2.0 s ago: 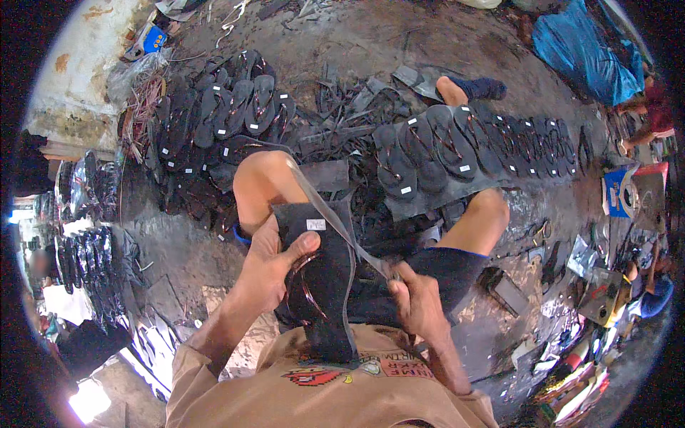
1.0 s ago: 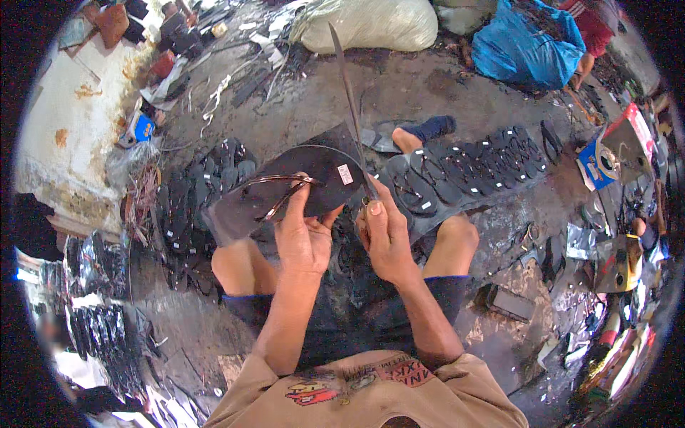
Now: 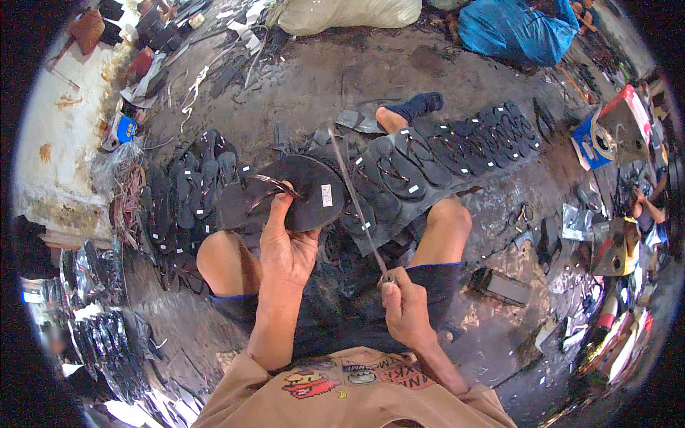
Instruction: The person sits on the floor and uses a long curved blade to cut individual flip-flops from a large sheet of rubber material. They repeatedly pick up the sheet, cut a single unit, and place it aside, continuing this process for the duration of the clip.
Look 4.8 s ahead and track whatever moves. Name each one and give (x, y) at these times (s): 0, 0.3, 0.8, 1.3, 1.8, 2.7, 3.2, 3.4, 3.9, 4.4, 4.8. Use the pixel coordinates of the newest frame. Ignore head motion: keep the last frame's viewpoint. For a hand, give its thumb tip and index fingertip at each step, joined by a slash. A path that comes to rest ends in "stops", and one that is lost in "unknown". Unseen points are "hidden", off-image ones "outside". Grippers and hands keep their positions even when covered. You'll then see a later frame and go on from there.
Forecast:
long curved knife: (359, 212) (359, 240) (351, 221) (300, 227) (303, 212) (283, 119) (313, 151) (333, 302) (254, 263) (306, 131) (318, 224)
black flip-flop: (280, 196) (275, 195) (281, 208) (282, 252) (277, 261) (277, 267) (295, 302) (291, 321) (290, 316) (259, 193) (271, 240)
left hand: (279, 193)/(285, 183) (274, 190)/(280, 182) (284, 209)/(285, 200) (301, 258)/(294, 246) (282, 279)/(285, 274) (285, 305)/(278, 295) (277, 263)/(290, 256) (260, 274)/(284, 273) (290, 280)/(292, 263) (269, 191)/(273, 184) (272, 241)/(277, 229)
right hand: (384, 285)/(386, 283) (383, 303)/(389, 301) (385, 280)/(393, 276) (355, 279)/(354, 262) (333, 257)/(336, 254) (310, 157)/(325, 158) (337, 260)/(337, 260) (383, 345)/(387, 339) (329, 269)/(346, 265) (341, 220)/(341, 220) (373, 289)/(384, 280)

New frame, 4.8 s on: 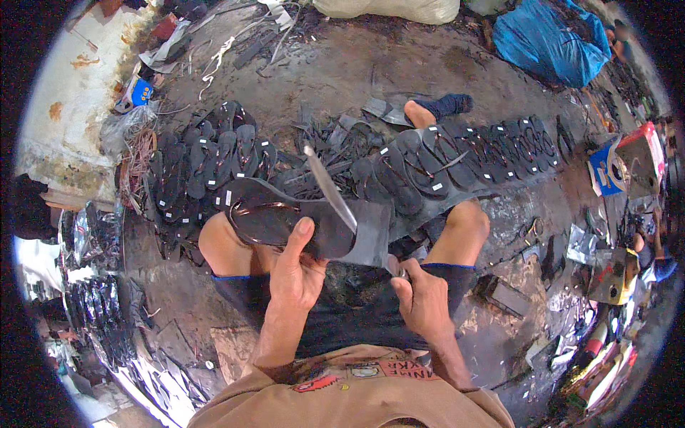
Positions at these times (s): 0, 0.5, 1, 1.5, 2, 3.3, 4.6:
long curved knife: (342, 209) (306, 227) (582, 224) (410, 222) (375, 223) (356, 91) (292, 178)
black flip-flop: (291, 219) (292, 230) (180, 176) hidden hidden hidden hidden
black flip-flop: (370, 184) (370, 184) (370, 184) (342, 158) (341, 168) (290, 218) (298, 282)
rubber sheet of flip-flops: (460, 163) (460, 163) (460, 163) (447, 157) (445, 157) (452, 164) (452, 164)
left hand: (297, 221)/(302, 208) (316, 253)/(300, 226) (320, 193)/(326, 186) (355, 172)/(356, 183) (352, 180)/(352, 192) (294, 275)/(289, 259) (291, 235)/(294, 223)
right hand: (391, 281)/(401, 274) (383, 272)/(383, 263) (520, 252)/(521, 256) (406, 280)/(406, 279) (372, 234)/(381, 238) (324, 150)/(308, 168) (341, 193)/(335, 190)

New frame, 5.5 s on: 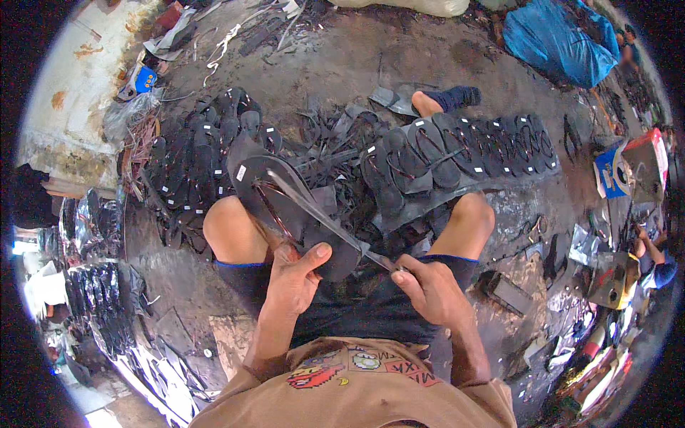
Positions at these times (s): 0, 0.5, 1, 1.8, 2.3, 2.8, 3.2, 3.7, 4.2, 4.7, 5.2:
long curved knife: (330, 223) (317, 200) (301, 145) (352, 293) (286, 220) (351, 119) (371, 238) (308, 227) (443, 163) (409, 145) (446, 206)
black flip-flop: (291, 214) (287, 204) (288, 213) (307, 298) (305, 280) (267, 213) (305, 216) (297, 239) (144, 144) hidden hidden
black flip-flop: (382, 182) (382, 182) (382, 182) (382, 182) (382, 182) (382, 182) (382, 182) (382, 182) (382, 182) (387, 178) (355, 153)
rubber sheet of flip-flops: (462, 160) (462, 160) (462, 160) (462, 160) (462, 160) (462, 160) (462, 160) (462, 160) (462, 160) (469, 158) (447, 156)
left hand: (322, 246)/(314, 218) (310, 232)/(304, 217) (307, 245)/(296, 226) (289, 249)/(299, 237) (308, 250)/(311, 238) (271, 225)/(288, 204) (294, 202)/(304, 196) (315, 258)/(303, 229) (169, 175)/(189, 152) (380, 186)/(381, 192) (359, 151)/(345, 167)
right hand: (394, 275)/(398, 269) (363, 263)/(365, 262) (327, 175)/(335, 182) (403, 357)/(403, 347) (354, 258)/(360, 250) (378, 225)/(372, 231) (403, 311)/(407, 304) (371, 281)/(375, 269) (445, 181)/(451, 165) (447, 214)/(458, 205) (422, 268)/(423, 258)

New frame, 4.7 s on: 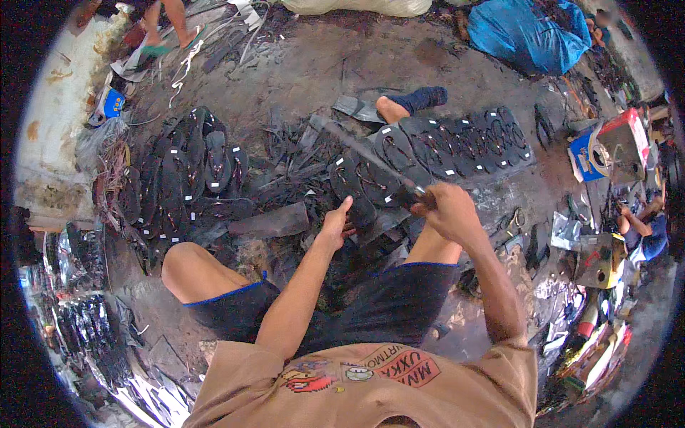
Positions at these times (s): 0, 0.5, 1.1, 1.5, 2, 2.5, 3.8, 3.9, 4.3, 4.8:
long curved knife: (369, 155) (413, 214) (351, 231) (341, 210) (325, 174) (304, 127) (220, 242) (207, 246) (393, 135) (334, 244)
black flip-flop: (351, 190) (313, 171) (310, 179) (307, 185) (307, 194) (235, 193) (253, 310) (254, 311) (202, 219) (254, 235)
rubber sheet of flip-flops: (433, 158) (409, 161) (401, 162) (396, 165) (417, 162) stops
left hand: (345, 197)/(348, 202) (320, 166)/(308, 183) (315, 182)/(314, 197) (315, 189)/(319, 198) (309, 194)/(318, 202) (247, 238)/(251, 222) (263, 276)/(264, 266) (263, 273)/(263, 262) (235, 228)/(228, 208) (298, 260)/(279, 232)
right hand: (415, 220)/(427, 209) (396, 280)/(396, 268) (350, 243)/(360, 245) (344, 230)/(346, 215) (333, 193)/(338, 189) (281, 252)/(289, 234) (299, 262)/(306, 260) (284, 241)/(290, 242) (393, 225)/(378, 217) (377, 303)/(388, 296)

